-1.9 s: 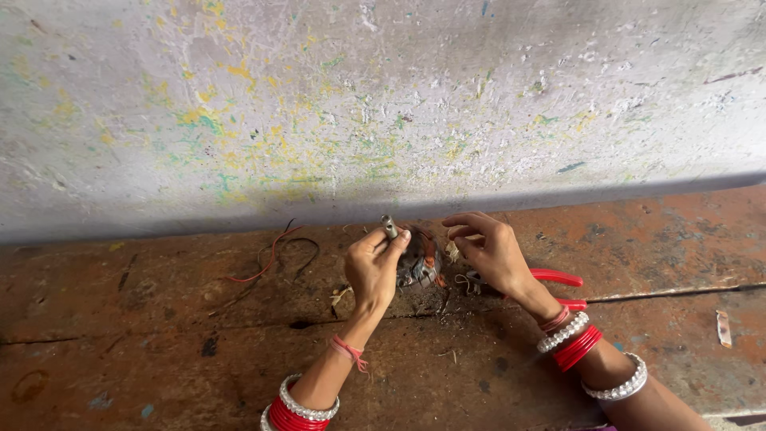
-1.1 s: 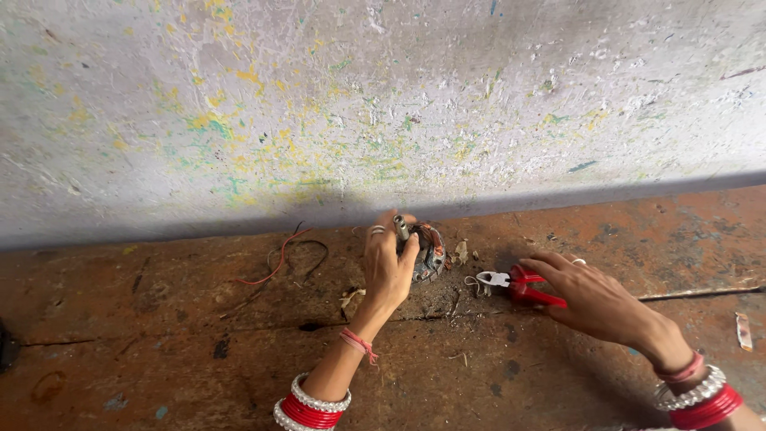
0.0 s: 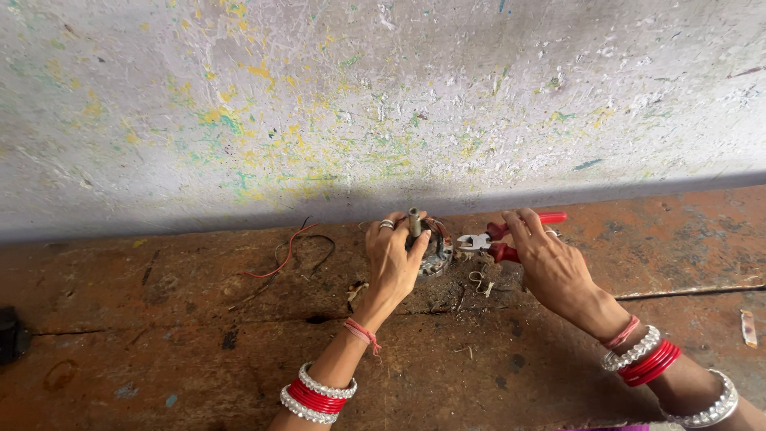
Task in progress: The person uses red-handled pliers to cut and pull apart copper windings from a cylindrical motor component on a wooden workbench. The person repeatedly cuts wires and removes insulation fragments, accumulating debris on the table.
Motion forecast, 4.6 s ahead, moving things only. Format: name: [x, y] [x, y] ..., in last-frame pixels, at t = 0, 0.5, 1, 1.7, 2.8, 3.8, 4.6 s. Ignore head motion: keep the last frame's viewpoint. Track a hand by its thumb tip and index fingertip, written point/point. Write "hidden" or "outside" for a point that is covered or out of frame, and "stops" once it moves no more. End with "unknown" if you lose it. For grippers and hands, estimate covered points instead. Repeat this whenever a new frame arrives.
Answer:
red-handled pliers: [507, 241] [496, 243] [493, 242] [488, 245] [512, 287] [500, 250] [490, 247]
right hand: [543, 257]/[515, 210] [533, 258]/[503, 209] [534, 265]/[498, 212] [492, 244]/[492, 224] [529, 314]/[499, 301] [515, 263]/[511, 211] [522, 256]/[514, 214]

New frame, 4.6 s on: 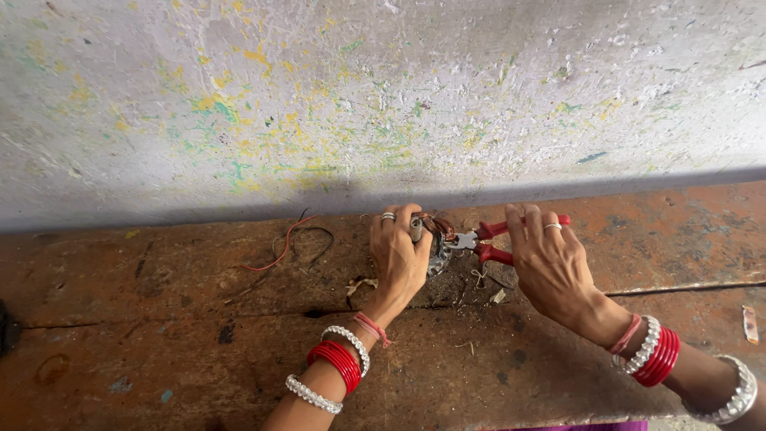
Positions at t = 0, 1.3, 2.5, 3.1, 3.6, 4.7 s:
red-handled pliers: [497, 242] [507, 305] [498, 267] [509, 311] [503, 268] [488, 260]
left hand: [421, 230]/[415, 216] [423, 238]/[436, 223] [426, 232]/[427, 220] [424, 243]/[435, 227] [425, 233]/[425, 223] [420, 233]/[414, 218]
right hand: [526, 250]/[519, 207] [526, 335]/[490, 322] [501, 269]/[502, 252] [524, 341]/[488, 319] [504, 291]/[503, 281] [508, 278]/[494, 256]

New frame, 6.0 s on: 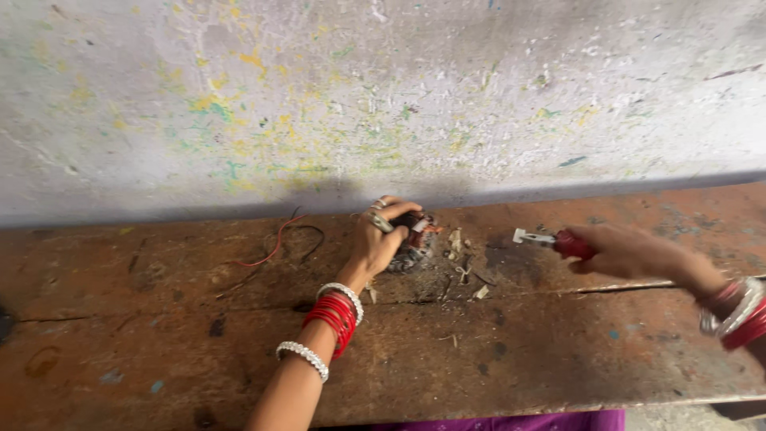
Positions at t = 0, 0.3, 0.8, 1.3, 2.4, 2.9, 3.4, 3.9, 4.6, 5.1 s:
red-handled pliers: [570, 244] [530, 260] [535, 257] [535, 257] [535, 257] [535, 257] [535, 257] [535, 257] [535, 257] [526, 263]
cylindrical motor stator with shaft: [407, 243] [407, 249] [419, 256] [429, 262] [426, 264] [426, 263] [426, 264] [424, 267] [413, 249] [424, 252]
bundle of copper wire: hidden [436, 238] [436, 238] [436, 238] [446, 232] [453, 224] [450, 226] [440, 235] [429, 224] [429, 224]
left hand: [402, 231]/[418, 214] [404, 234]/[422, 221] [417, 241]/[427, 213] [424, 244]/[432, 223] [422, 245]/[432, 229] [427, 243]/[432, 227] [428, 243]/[432, 229] [426, 248]/[435, 234] [415, 232]/[423, 218] [428, 237]/[419, 230]
right hand: [574, 268]/[568, 260] [525, 282]/[524, 258] [440, 263]/[424, 251] [471, 228]/[467, 229] [453, 223]/[446, 225] [444, 255]/[452, 213] [454, 231]/[451, 215] [446, 228]/[439, 227] [516, 288]/[503, 229] [554, 286]/[533, 248]

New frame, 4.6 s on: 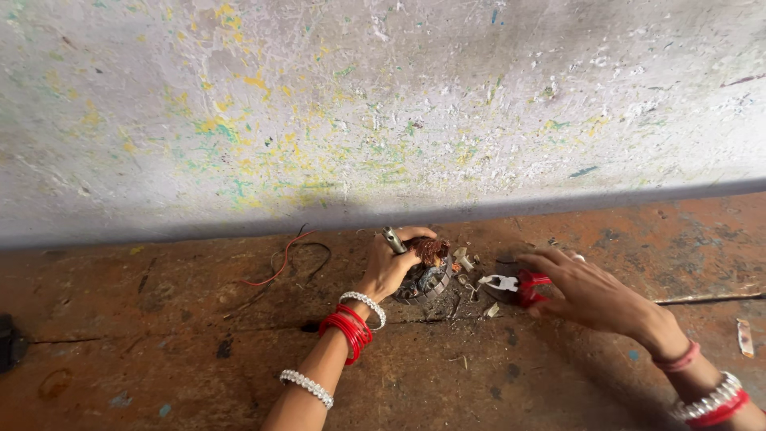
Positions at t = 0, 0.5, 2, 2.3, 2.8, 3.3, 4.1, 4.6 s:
red-handled pliers: [535, 287] [538, 291] [477, 262] [480, 266] [491, 301] [473, 302] [523, 272] [533, 282]
bundle of copper wire: [430, 250] [430, 250] [430, 250] [436, 251] [451, 255] [459, 239] [467, 239] [471, 235]
left hand: [423, 253]/[431, 239] [436, 258]/[427, 251] [413, 247]/[417, 244] [423, 247]/[416, 245] [422, 255]/[425, 246] [418, 246]/[427, 230] [427, 247]/[426, 238] [429, 248]/[427, 232]
right hand: [528, 313]/[514, 251] [569, 310]/[546, 269] [514, 282]/[484, 228] [509, 281]/[495, 245] [505, 334]/[482, 300] [501, 308]/[455, 304] [521, 293]/[525, 258] [452, 263]/[453, 246]

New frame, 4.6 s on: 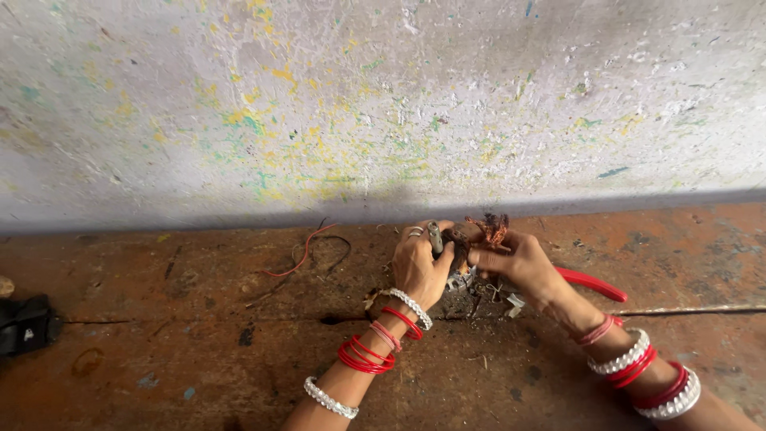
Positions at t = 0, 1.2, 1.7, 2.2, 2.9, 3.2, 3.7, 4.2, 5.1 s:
bundle of copper wire: [493, 232] [551, 215] hidden hidden hidden hidden hidden hidden hidden
left hand: [450, 244]/[449, 228] [444, 247]/[451, 232] [452, 243]/[450, 229] [448, 242]/[448, 226] [448, 242]/[446, 229] [450, 243]/[436, 225] [448, 240]/[440, 234] [466, 253]/[453, 240] [457, 242]/[451, 240]
right hand: [473, 260]/[474, 243] [552, 227]/[538, 229] outside/[679, 421] outside [479, 258]/[474, 258] [521, 275]/[520, 270] [464, 282]/[454, 262] [465, 291]/[456, 279] [459, 290]/[456, 273]

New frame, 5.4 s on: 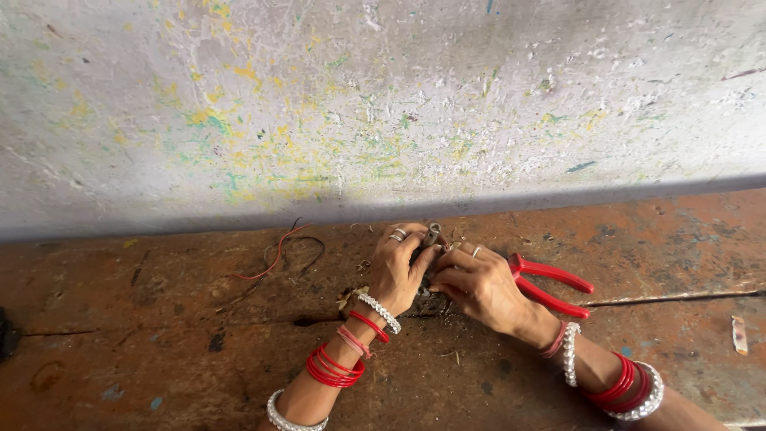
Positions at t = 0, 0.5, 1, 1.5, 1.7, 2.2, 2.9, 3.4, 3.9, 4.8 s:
left hand: [436, 246]/[429, 240] [431, 241]/[425, 242] [433, 243]/[423, 243] [436, 246]/[425, 243] [439, 253]/[425, 241] [435, 249]/[429, 235] [433, 247]/[427, 238] [436, 247]/[427, 238] [436, 247]/[429, 238] [401, 236]/[408, 229]
right hand: [436, 288]/[436, 279] [461, 252]/[452, 240] [448, 272]/[441, 268] [456, 272]/[444, 261] [452, 272]/[448, 263] [484, 237]/[473, 238] [457, 278]/[450, 264] [460, 267]/[455, 262] [448, 280]/[444, 270] [478, 245]/[462, 240]

